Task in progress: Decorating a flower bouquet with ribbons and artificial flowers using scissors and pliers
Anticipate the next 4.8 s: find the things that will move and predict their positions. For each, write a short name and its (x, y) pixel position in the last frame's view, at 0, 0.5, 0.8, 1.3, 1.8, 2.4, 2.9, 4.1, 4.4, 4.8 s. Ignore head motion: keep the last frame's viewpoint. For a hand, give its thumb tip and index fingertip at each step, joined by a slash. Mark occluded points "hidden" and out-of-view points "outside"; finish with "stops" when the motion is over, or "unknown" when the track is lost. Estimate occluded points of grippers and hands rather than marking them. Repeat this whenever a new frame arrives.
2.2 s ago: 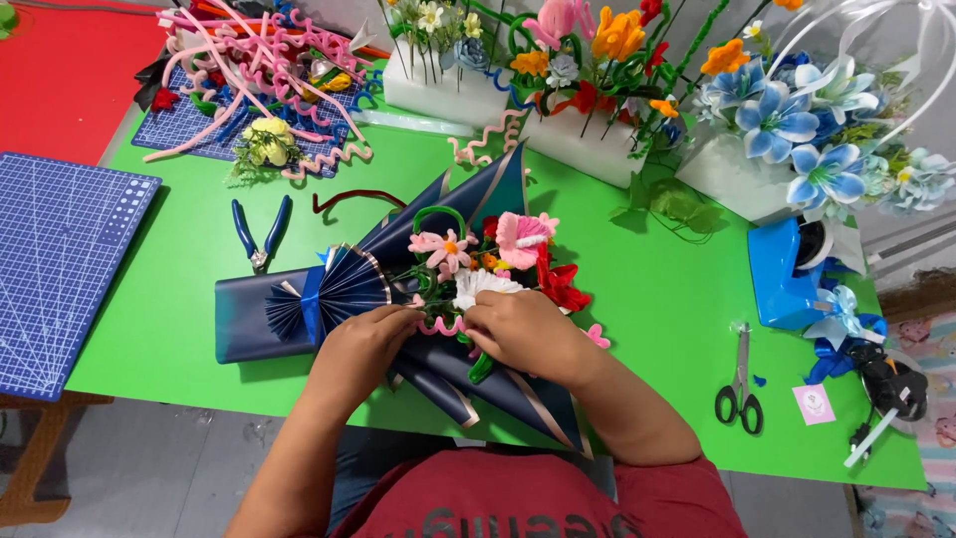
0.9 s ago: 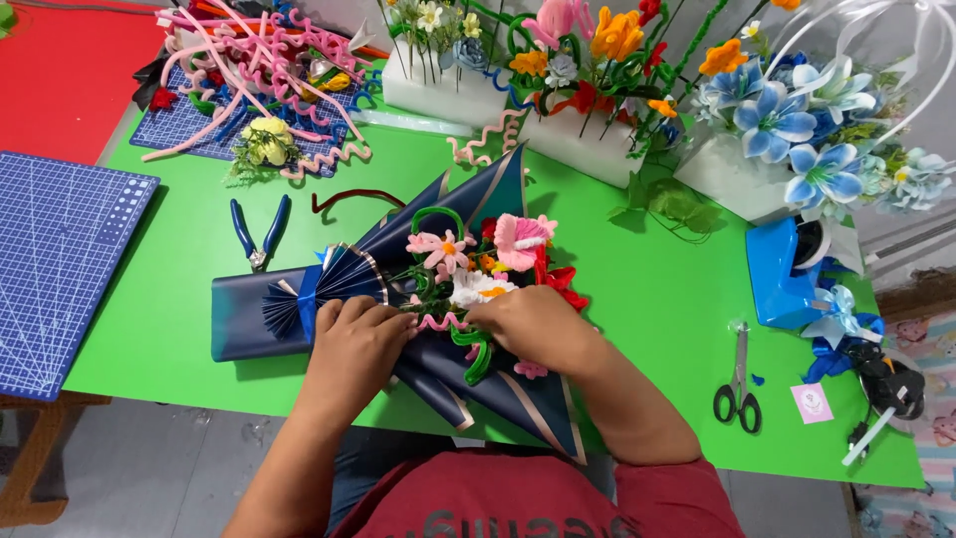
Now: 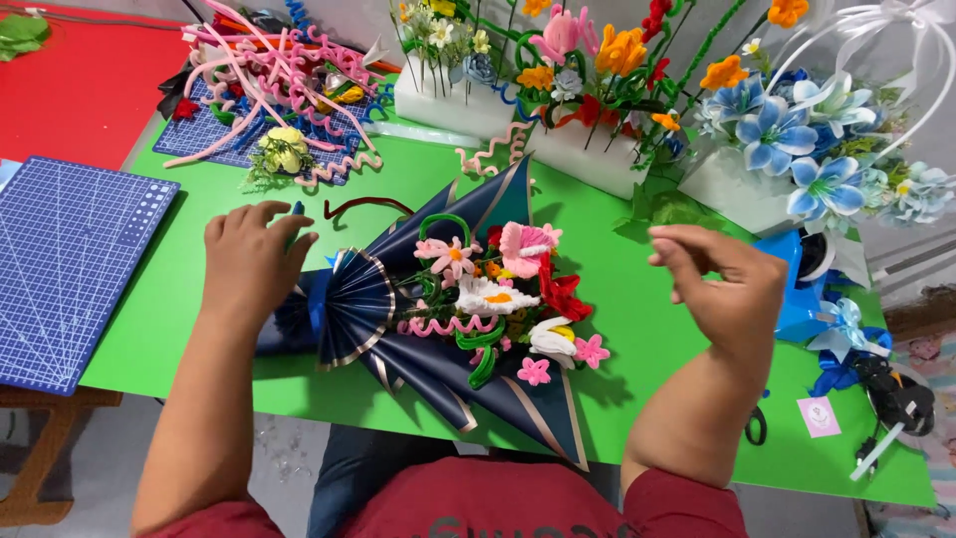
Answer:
long pink pipe cleaner: hidden hidden hidden hidden hidden hidden (360, 78) (485, 340) (491, 330) (521, 341)
left hand: (311, 237)/(307, 225) (308, 142)/(319, 151) (321, 120)/(323, 107) (317, 118)/(301, 112) (313, 88)/(311, 78) (341, 123)/(331, 126) (365, 114)/(366, 107) (350, 331)/(362, 326) (349, 342)/(365, 332) (439, 362)/(444, 352)
right hand: (662, 241)/(658, 233) (782, 226)/(779, 221) (778, 223)/(773, 216) (758, 222)/(755, 215) (733, 225)/(731, 216) (722, 224)/(723, 215) (630, 242)/(651, 215) (621, 348)/(577, 341) (641, 340)/(611, 325) (601, 307)/(611, 254)

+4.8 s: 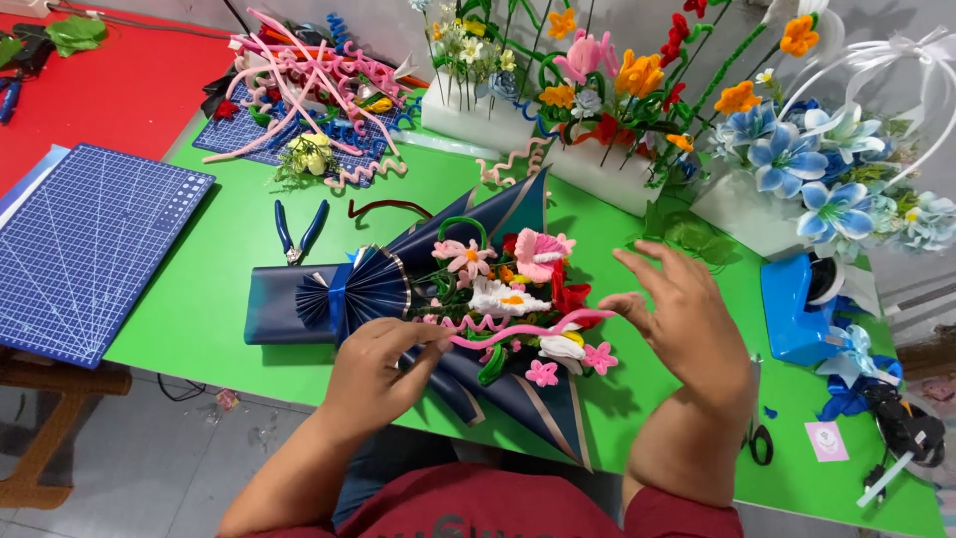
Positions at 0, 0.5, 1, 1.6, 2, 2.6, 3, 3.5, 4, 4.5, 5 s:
blue-handled pliers: (297, 238) (297, 238) (295, 228) (299, 231) (271, 218) (479, 239) (548, 261) (550, 275) (543, 289) (554, 321) (555, 314)
long pink pipe cleaner: (526, 329) (661, 319) (720, 327) (646, 251) (655, 250) (612, 296) (556, 303) (548, 302) (542, 311) (550, 338) (550, 346)
left hand: (446, 344)/(451, 333) (390, 296)/(381, 252) (309, 238)/(267, 238) (301, 250)/(271, 235) (273, 241)/(262, 230) (486, 275)/(478, 258) (544, 296)/(563, 254) (536, 308)/(557, 288) (540, 318)/(540, 307) (549, 345)/(539, 341) (547, 342)/(540, 315)
right hand: (604, 301)/(616, 254) (549, 324)/(537, 308) (601, 292)/(582, 279) (648, 252)/(638, 251) (658, 251)/(652, 244) (613, 304)/(605, 294) (561, 308)/(554, 310) (553, 314)/(548, 300) (556, 321)/(542, 307) (607, 325)/(580, 335) (583, 308)/(578, 304)

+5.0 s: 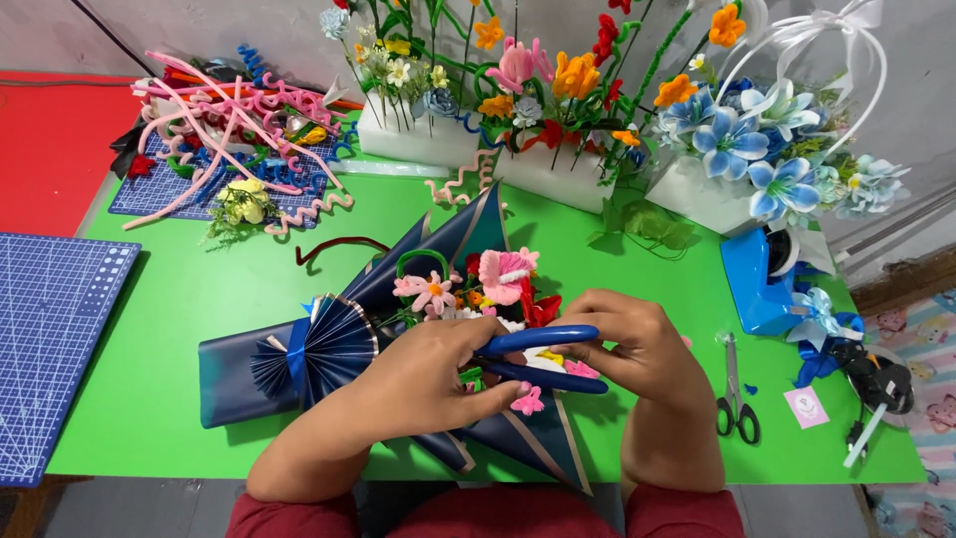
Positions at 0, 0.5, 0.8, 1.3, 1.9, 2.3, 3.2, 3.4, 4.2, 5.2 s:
blue-handled pliers: (523, 359) (516, 339) (513, 328) (502, 316) (486, 321) (502, 353) (501, 328) (487, 310) (511, 345) (512, 361)
long pink pipe cleaner: (524, 389) (542, 348) (537, 343) (516, 343) (510, 354) (512, 380) (520, 347) (507, 336) (517, 367) (529, 379)
left hand: (519, 388)/(509, 356) (518, 369)/(505, 333) (524, 356)/(530, 294) (505, 352)/(508, 323) (506, 353)/(503, 322) (523, 392)/(516, 365) (511, 357)/(504, 335) (495, 333)/(499, 313) (510, 380)/(508, 347) (525, 394)/(527, 369)
right hand: (552, 340)/(546, 338) (568, 354)/(554, 352) (565, 354)/(551, 350) (551, 375)/(533, 358) (530, 374)/(526, 372) (511, 348)/(512, 350) (531, 371)/(529, 362) (530, 360)/(517, 357) (525, 350)/(539, 351) (529, 345)/(538, 343)

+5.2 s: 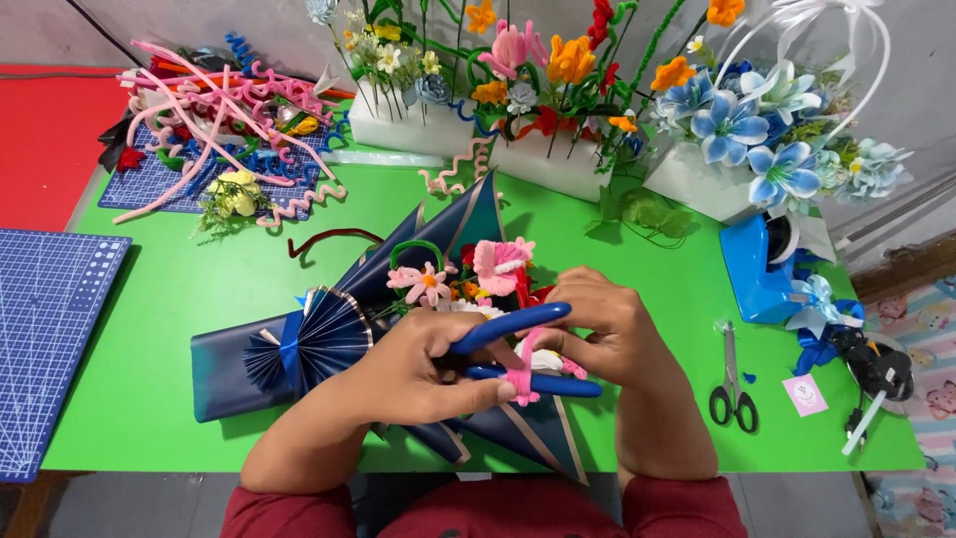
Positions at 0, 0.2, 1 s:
left hand: (518, 386)/(520, 361) (502, 385)/(498, 369) (512, 391)/(511, 373)

